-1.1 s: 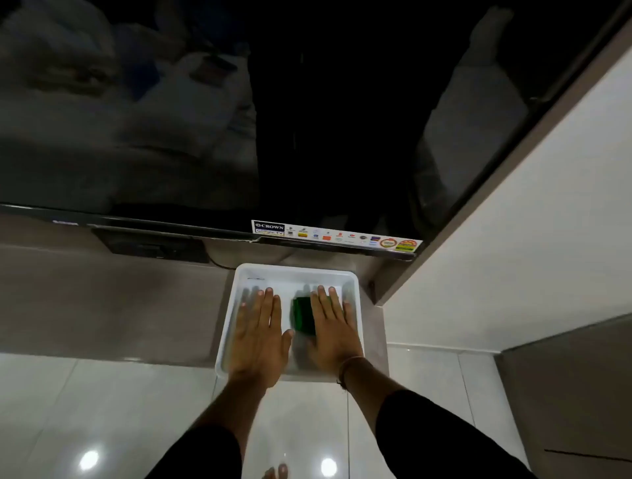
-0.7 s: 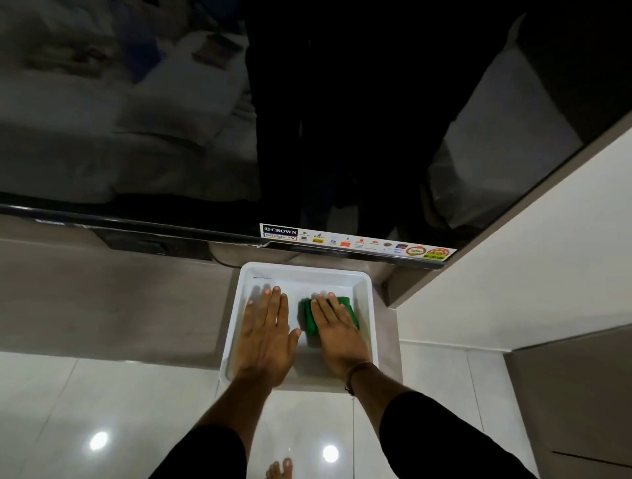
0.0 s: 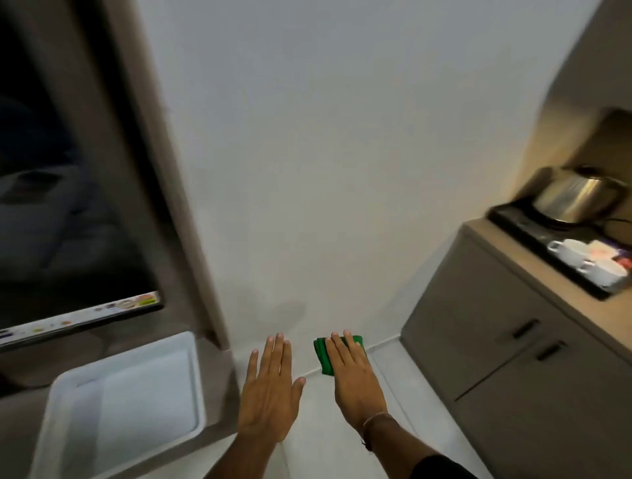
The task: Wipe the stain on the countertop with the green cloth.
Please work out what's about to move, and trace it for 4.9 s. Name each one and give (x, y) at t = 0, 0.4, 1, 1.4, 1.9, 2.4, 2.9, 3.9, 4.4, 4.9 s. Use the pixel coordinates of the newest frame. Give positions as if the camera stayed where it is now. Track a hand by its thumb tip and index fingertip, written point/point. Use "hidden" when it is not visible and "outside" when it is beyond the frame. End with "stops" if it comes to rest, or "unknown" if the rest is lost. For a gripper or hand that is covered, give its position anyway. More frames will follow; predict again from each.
green cloth: (338, 354) (540, 382) outside outside outside outside outside outside outside outside
left hand: (313, 374)/(293, 341) (511, 374)/(488, 332) outside outside stops
right hand: (356, 372)/(340, 333) (557, 407)/(554, 360) outside outside outside outside outside outside outside outside

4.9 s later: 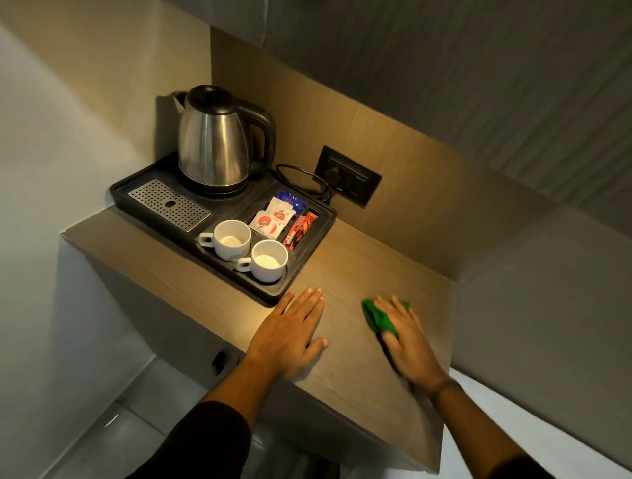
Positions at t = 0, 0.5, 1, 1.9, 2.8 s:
green cloth: (383, 315) (407, 321) (372, 355) (398, 329) outside
left hand: (326, 336)/(323, 295) (327, 337)/(322, 296) (327, 336)/(322, 295) (324, 341)/(318, 298) outside
right hand: (386, 329)/(377, 299) (403, 329)/(402, 298) (370, 382)/(367, 339) (389, 343)/(393, 313) outside

